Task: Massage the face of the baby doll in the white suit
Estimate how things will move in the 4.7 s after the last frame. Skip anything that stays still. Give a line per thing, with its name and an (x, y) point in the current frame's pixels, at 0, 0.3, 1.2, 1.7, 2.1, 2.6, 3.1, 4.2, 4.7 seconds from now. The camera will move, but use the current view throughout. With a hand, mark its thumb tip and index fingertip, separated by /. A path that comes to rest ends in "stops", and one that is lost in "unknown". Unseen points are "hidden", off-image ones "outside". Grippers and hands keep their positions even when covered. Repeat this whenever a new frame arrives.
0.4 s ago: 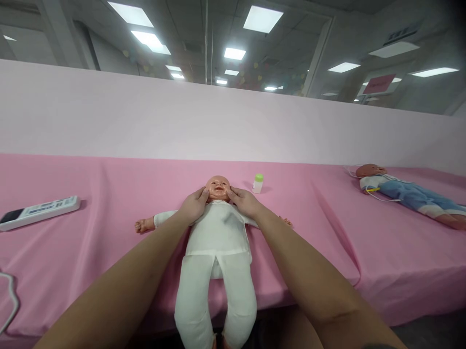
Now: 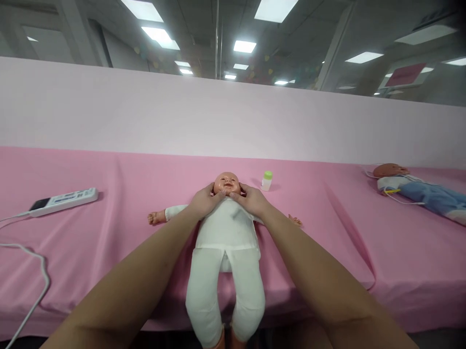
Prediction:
left hand: (227, 190)/(222, 187) (227, 191)/(222, 188) (225, 195)/(220, 189) (216, 189)/(218, 187) (225, 195)/(220, 189) (217, 185)/(219, 186) (226, 191)/(222, 188) (219, 184)/(221, 186) (226, 191)/(222, 187)
right hand: (230, 194)/(232, 187) (230, 195)/(233, 187) (229, 196)/(233, 191) (232, 190)/(229, 189) (226, 197)/(232, 191) (234, 188)/(231, 188) (228, 194)/(235, 189) (236, 186)/(234, 189) (232, 191)/(236, 190)

